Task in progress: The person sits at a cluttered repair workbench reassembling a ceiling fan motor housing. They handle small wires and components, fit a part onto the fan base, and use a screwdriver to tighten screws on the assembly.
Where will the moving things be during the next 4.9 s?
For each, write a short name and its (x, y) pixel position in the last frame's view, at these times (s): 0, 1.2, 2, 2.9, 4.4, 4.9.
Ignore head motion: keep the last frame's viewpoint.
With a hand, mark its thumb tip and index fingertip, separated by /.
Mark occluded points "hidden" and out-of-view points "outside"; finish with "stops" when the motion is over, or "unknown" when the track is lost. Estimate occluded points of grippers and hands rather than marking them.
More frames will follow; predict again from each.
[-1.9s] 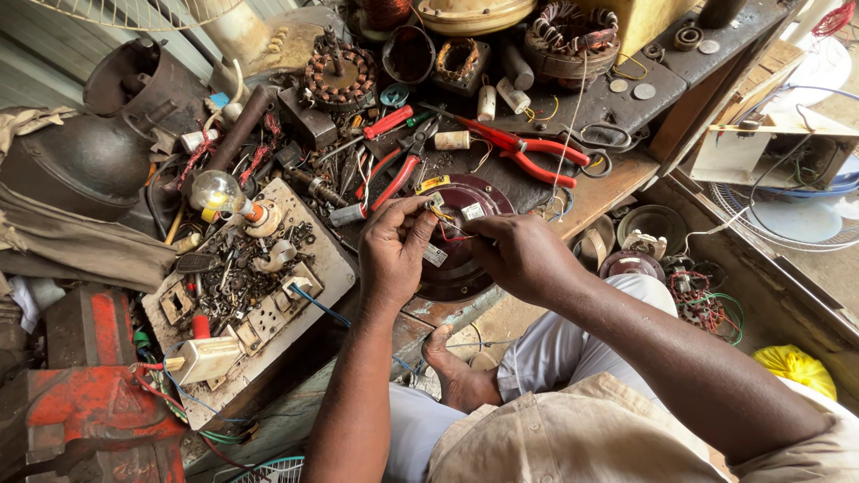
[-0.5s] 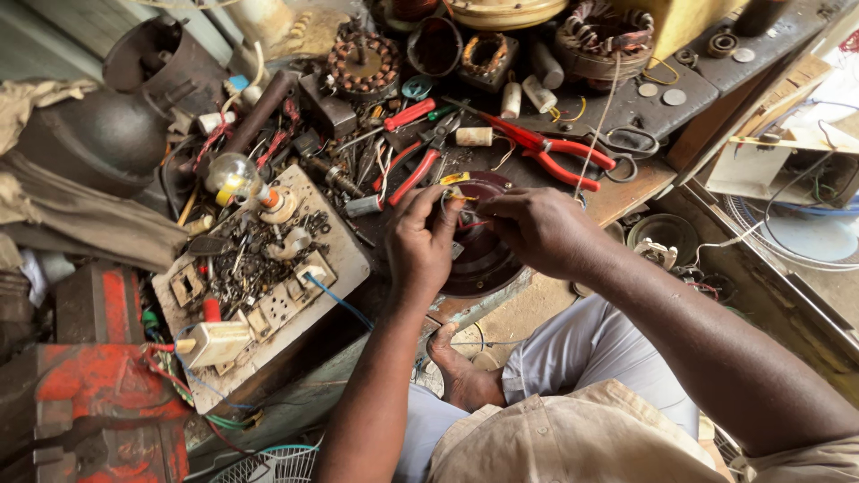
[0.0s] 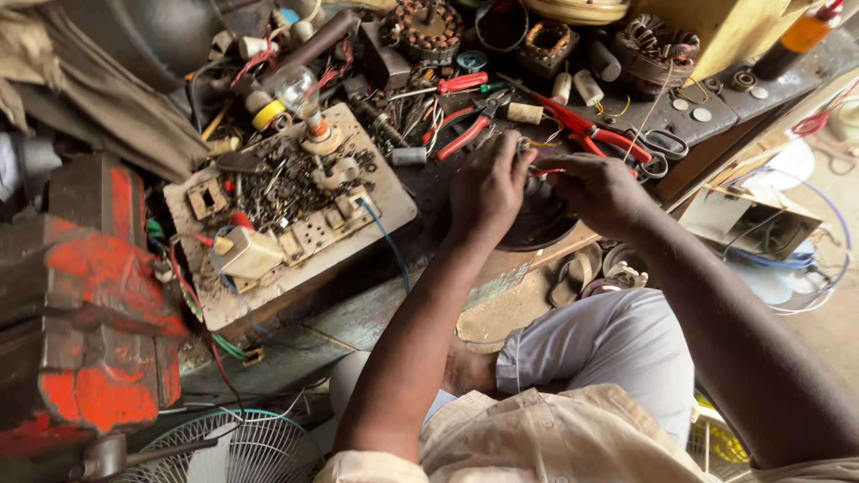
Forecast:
maroon ceiling fan motor housing: (532, 199) (488, 173) (490, 178) (496, 173) (493, 186) (493, 186)
left hand: (532, 149)/(515, 140) (498, 131)/(484, 131) (491, 135)/(478, 118) (501, 122)/(486, 117) (497, 159)/(489, 150) (496, 160)/(486, 153)
right hand: (549, 180)/(535, 155) (491, 154)/(471, 139) (508, 166)/(486, 144) (496, 147)/(480, 134) (523, 193)/(516, 188) (522, 194)/(506, 182)

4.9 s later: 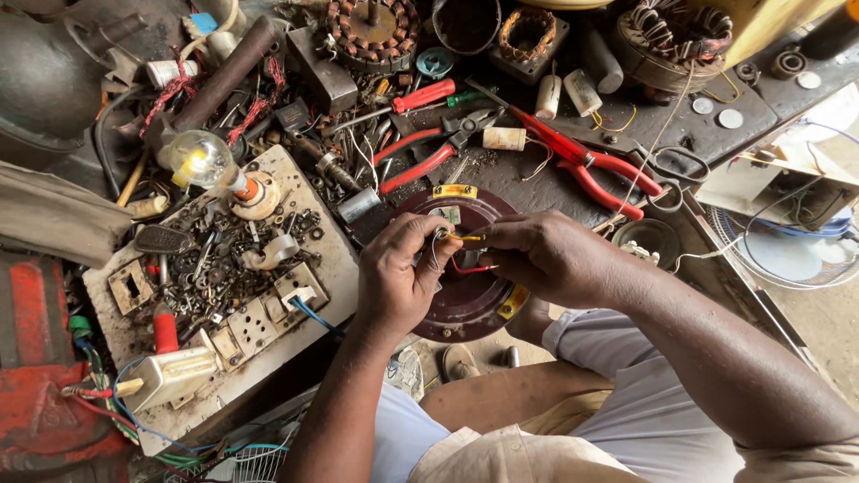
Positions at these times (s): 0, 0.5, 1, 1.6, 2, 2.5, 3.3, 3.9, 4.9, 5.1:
left hand: (457, 236)/(446, 224) (460, 238)/(449, 221) (452, 242)/(446, 224) (453, 264)/(444, 238) (453, 280)/(440, 255) (426, 301)/(421, 280) (444, 253)/(438, 236) (451, 234)/(446, 223) stops
right hand: (494, 268)/(474, 252) (501, 268)/(487, 244) (607, 328)/(589, 316) (558, 243)/(561, 241) (560, 241)/(561, 239) (583, 248)/(580, 244) (689, 310)/(673, 299) (561, 294)/(546, 270) (491, 261)/(478, 239) (486, 264)/(475, 241)

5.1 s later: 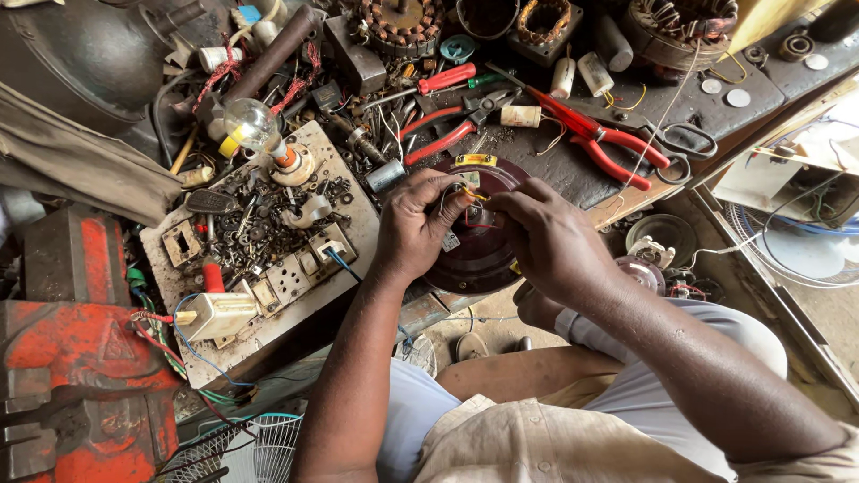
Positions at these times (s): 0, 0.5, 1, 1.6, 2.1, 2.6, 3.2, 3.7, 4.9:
right hand: (501, 225)/(491, 204) (498, 239)/(477, 223) (499, 237)/(489, 211) (490, 234)/(482, 212) (494, 229)/(485, 207) (504, 219)/(481, 203) (494, 216)/(476, 201) (512, 232)/(468, 202) (583, 334)/(562, 312)

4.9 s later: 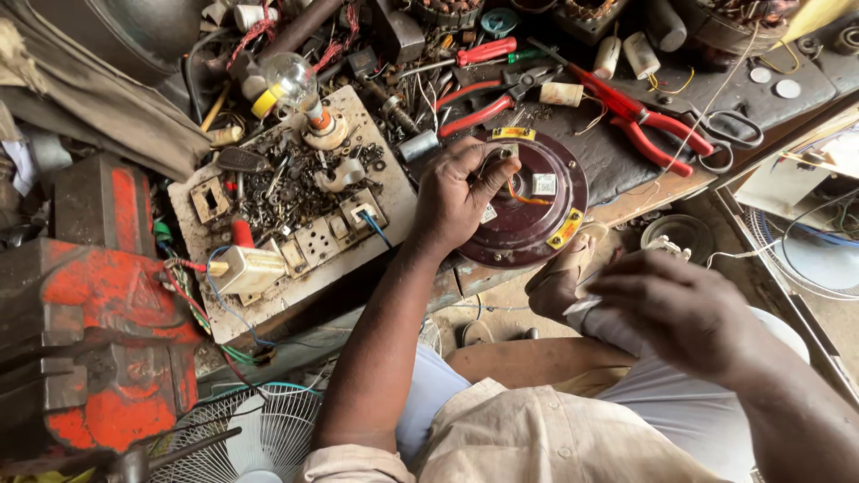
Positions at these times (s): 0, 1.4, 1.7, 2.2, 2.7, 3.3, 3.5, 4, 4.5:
thin metal pin: hidden (560, 311) (586, 322) (631, 364) (626, 326) (575, 237) (557, 197) (508, 183) (504, 185)
left hand: (516, 165)/(510, 152) (509, 165)/(504, 155) (509, 159)/(503, 151) (520, 145)/(508, 146) (533, 175)/(505, 129) (528, 192)/(499, 143) (518, 189)/(495, 142) (505, 154)/(504, 137) (513, 156)/(504, 141)
right hand: (615, 313)/(595, 289) (584, 334)/(571, 315) (608, 346)/(597, 326) (650, 398)/(641, 375) (632, 354)/(619, 336) (579, 267)/(574, 237) (563, 229)/(569, 200) (521, 223)/(525, 202) (512, 221)/(519, 194)

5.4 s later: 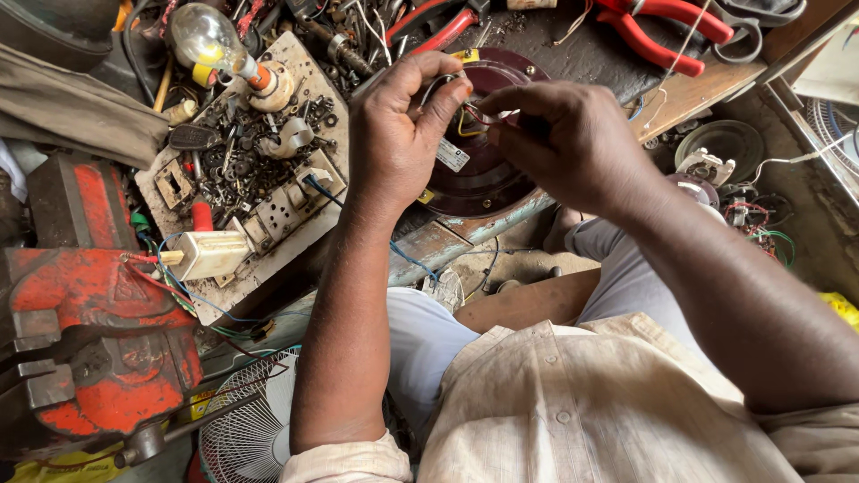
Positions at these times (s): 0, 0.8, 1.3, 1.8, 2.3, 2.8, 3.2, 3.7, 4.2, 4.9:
thin metal pin: (475, 111) (482, 110) (479, 114) (476, 119) hidden hidden hidden hidden (633, 234) (617, 186)
left hand: (463, 83)/(454, 68) (462, 97)/(454, 74) (461, 93)/(453, 78) (456, 98)/(446, 77) (457, 97)/(451, 80) (457, 105)/(450, 84) (463, 100)/(456, 81) (474, 91)/(467, 69) (464, 110)/(440, 73) (495, 173)/(429, 115)
right hand: (495, 135)/(491, 110) (498, 121)/(496, 103) (507, 100)/(483, 100) (500, 131)/(493, 113) (493, 101)/(473, 97) (514, 127)/(464, 116) (519, 137)/(476, 138) (538, 237)/(504, 237) (613, 238)/(580, 223) (626, 190)/(606, 174)

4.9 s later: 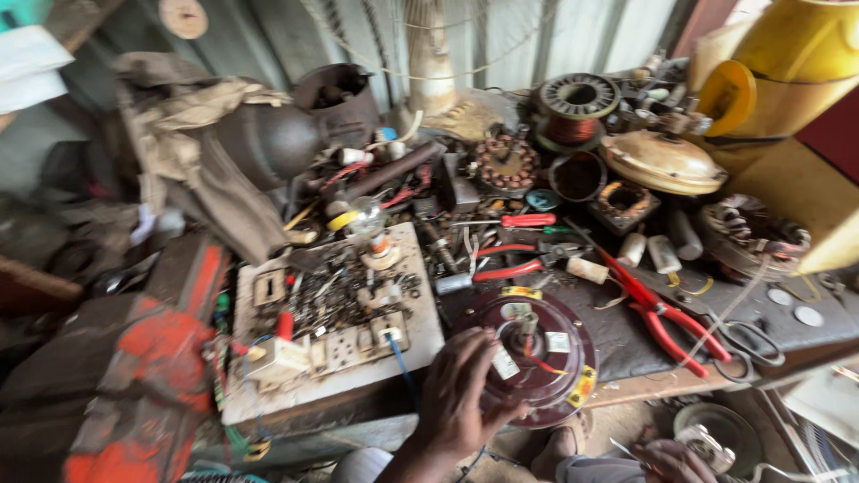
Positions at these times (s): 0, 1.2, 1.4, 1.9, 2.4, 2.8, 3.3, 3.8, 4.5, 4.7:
white plastic clip bracket: (381, 298) (381, 298) (381, 298) (381, 298) (385, 290) (359, 257) (382, 371) (394, 400) (403, 398) (407, 401)
left hand: (528, 405)/(492, 339) (510, 399)/(512, 382) (508, 399)/(512, 380) (441, 361)/(403, 319) (364, 299)/(375, 283) (358, 281)/(347, 263) (381, 381)/(361, 362) (380, 409)/(368, 385) (397, 399)/(376, 388) (388, 404)/(381, 390)
right hand: (630, 456)/(613, 432) (587, 319)/(583, 305) (595, 318)/(594, 310) (585, 292)/(593, 289) (588, 288)/(594, 285) (589, 288)/(598, 288) (609, 303)/(612, 297) (638, 313)/(640, 308) (457, 292)/(438, 280) (447, 295)/(430, 283)

